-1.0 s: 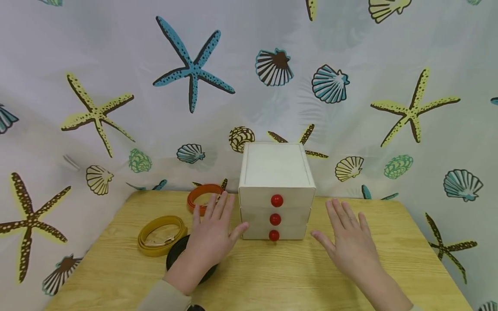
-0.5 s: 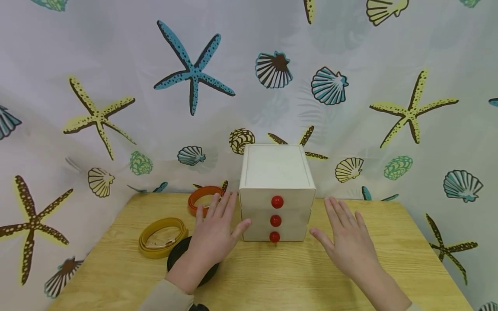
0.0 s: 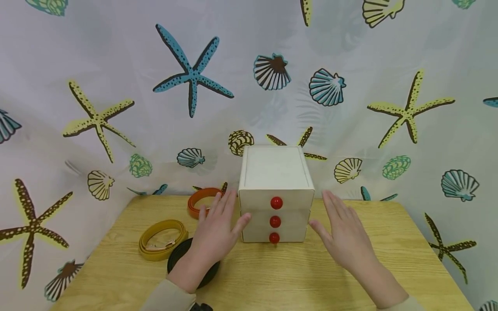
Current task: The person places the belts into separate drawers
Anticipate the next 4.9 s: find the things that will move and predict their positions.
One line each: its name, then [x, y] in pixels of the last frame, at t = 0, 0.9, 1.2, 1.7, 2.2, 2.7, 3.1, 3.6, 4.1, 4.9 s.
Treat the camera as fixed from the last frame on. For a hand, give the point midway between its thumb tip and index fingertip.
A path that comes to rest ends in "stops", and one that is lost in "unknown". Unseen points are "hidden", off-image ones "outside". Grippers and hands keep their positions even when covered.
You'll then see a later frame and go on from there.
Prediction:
left hand: [231, 197] [234, 190] [236, 191] [243, 190] [242, 187] [240, 188] [237, 191] [239, 197] [249, 201] [264, 204]
right hand: [298, 200] [289, 182] [290, 184] [298, 184] [298, 181] [294, 173] [291, 166] [289, 162] stops

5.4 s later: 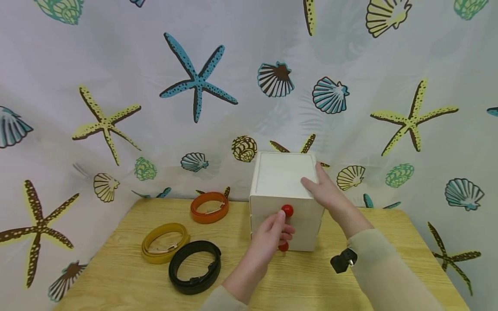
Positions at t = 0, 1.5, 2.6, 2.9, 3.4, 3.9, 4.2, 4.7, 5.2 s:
white drawer with red knob: [286, 207] [287, 208] [287, 217] [287, 220] [288, 225] [288, 230] [288, 232] [288, 233] [290, 236]
left hand: [271, 210] [274, 205] [275, 215] [275, 218] [276, 223] [276, 228] [275, 230] [276, 231] [279, 233]

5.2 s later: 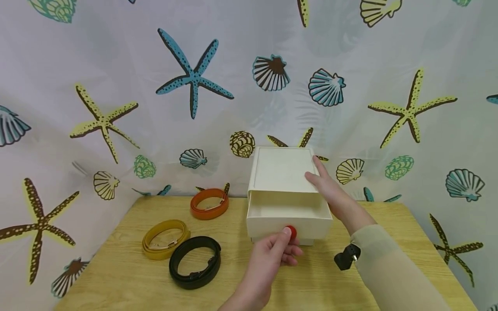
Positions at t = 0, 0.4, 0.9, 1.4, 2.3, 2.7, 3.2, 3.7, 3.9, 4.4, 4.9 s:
white drawer with red knob: [289, 229] [287, 233] [287, 240] [287, 242] stops
left hand: [277, 226] [276, 231] [275, 237] [276, 240] [276, 243] [274, 242] [268, 241] [260, 241] [258, 240] [250, 240] [237, 239]

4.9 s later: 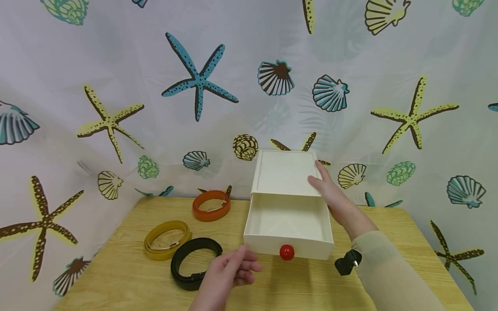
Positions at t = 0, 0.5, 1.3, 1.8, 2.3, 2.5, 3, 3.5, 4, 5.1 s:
left hand: [239, 241] [226, 238] [214, 222] [212, 218] [211, 214] [211, 211] [211, 203] [213, 198] [214, 197] [213, 202]

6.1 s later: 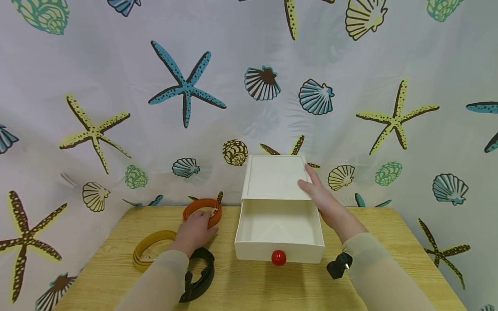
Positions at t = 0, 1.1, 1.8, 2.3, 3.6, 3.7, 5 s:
coiled orange belt: [202, 213] [202, 218] [202, 215] [204, 209] [203, 200] [203, 199] [239, 196]
left hand: [205, 214] [203, 220] [202, 213] [203, 209] [201, 204] [200, 203] [231, 205]

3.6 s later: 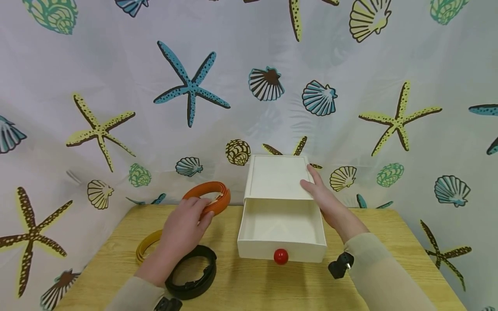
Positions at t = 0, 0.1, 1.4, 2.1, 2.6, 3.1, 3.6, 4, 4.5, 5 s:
coiled orange belt: [206, 199] [206, 198] [242, 195] [268, 208] [279, 216] [283, 221] [285, 219] [286, 218] stops
left hand: [204, 202] [203, 201] [234, 204] [255, 217] [265, 222] [269, 224] [271, 222] [271, 220] stops

